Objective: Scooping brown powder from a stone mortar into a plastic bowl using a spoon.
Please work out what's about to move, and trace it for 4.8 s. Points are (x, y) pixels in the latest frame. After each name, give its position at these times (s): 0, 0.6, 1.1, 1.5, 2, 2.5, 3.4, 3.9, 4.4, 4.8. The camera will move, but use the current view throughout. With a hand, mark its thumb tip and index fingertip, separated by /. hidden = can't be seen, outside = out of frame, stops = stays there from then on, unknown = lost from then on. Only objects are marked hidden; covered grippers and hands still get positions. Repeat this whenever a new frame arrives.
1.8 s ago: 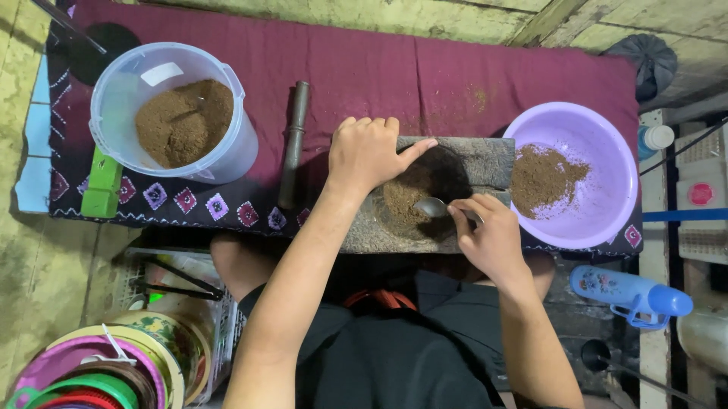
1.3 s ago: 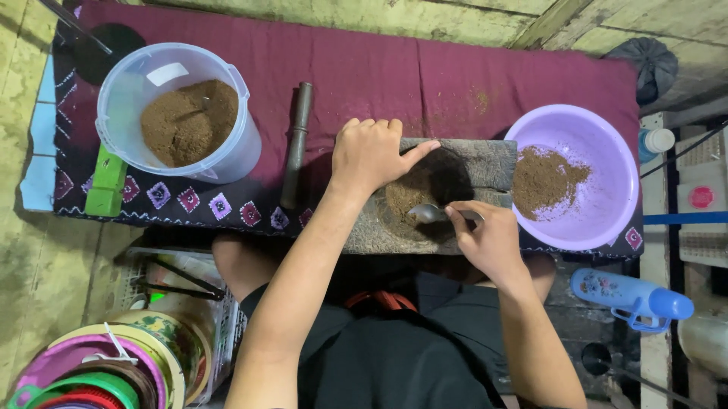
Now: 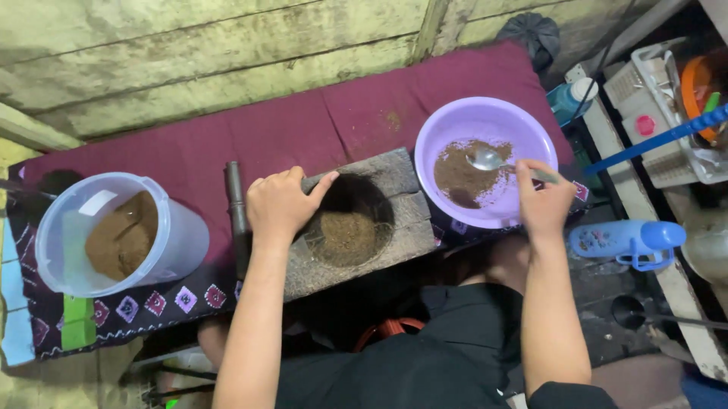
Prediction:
metal spoon: (511, 167) (363, 201) (353, 234) (356, 236) (366, 231) (369, 230) (363, 246) (348, 257) (351, 248) (485, 185)
right hand: (519, 165)/(520, 162) (364, 197)/(355, 195) (359, 236)/(354, 244) (365, 237)/(357, 241) (376, 229)/(370, 232) (380, 232)/(375, 234) (373, 250)/(371, 251) (354, 263)/(354, 264) (360, 249)/(356, 251) (483, 184)/(480, 178)

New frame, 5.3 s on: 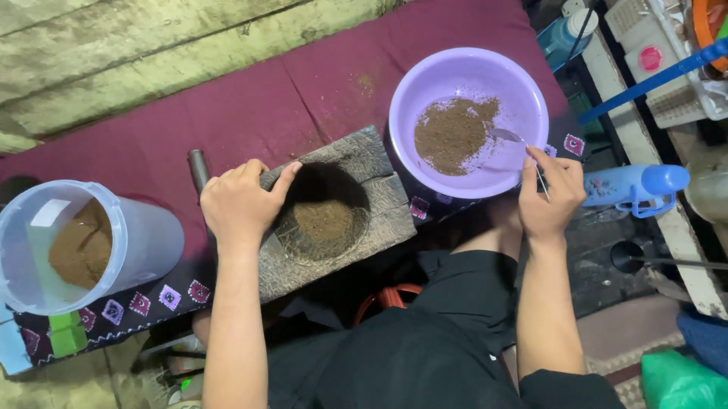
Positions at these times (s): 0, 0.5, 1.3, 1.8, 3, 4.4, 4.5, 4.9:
metal spoon: (526, 148) (366, 212) (339, 218) (332, 214) (322, 206) (314, 195) (316, 195) (321, 205)
left hand: (300, 171)/(263, 182) (298, 169)/(261, 182) (294, 170)/(256, 184) (285, 166)/(255, 178) (287, 167)/(256, 175) (286, 164)/(255, 173) (285, 163)/(255, 173) (282, 169)/(254, 177)
right hand: (530, 157)/(530, 151) (367, 213)/(366, 215) (337, 214)/(334, 215) (329, 197)/(332, 204) (311, 202)/(303, 199) (321, 228)/(316, 205) stops

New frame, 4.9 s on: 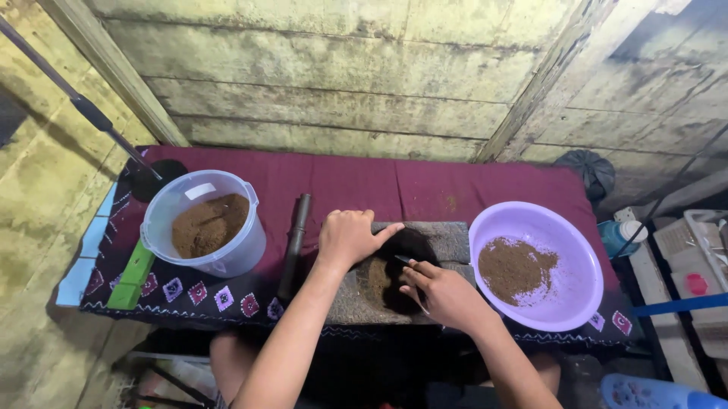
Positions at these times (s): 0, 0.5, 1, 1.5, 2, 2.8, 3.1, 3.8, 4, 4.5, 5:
metal spoon: (409, 269) (417, 281) (416, 272) (419, 277) (416, 277) (415, 265) (416, 276) (419, 280) (422, 276) stops
right hand: (405, 290)/(404, 273) (416, 292)/(420, 288) (405, 272)/(409, 270) (414, 273)/(416, 272) (419, 277)/(403, 262) (414, 271)/(407, 264) (410, 280)/(405, 267) (419, 284)/(412, 279) (421, 279)/(411, 272) (423, 275)/(419, 275) (422, 274)/(421, 275)

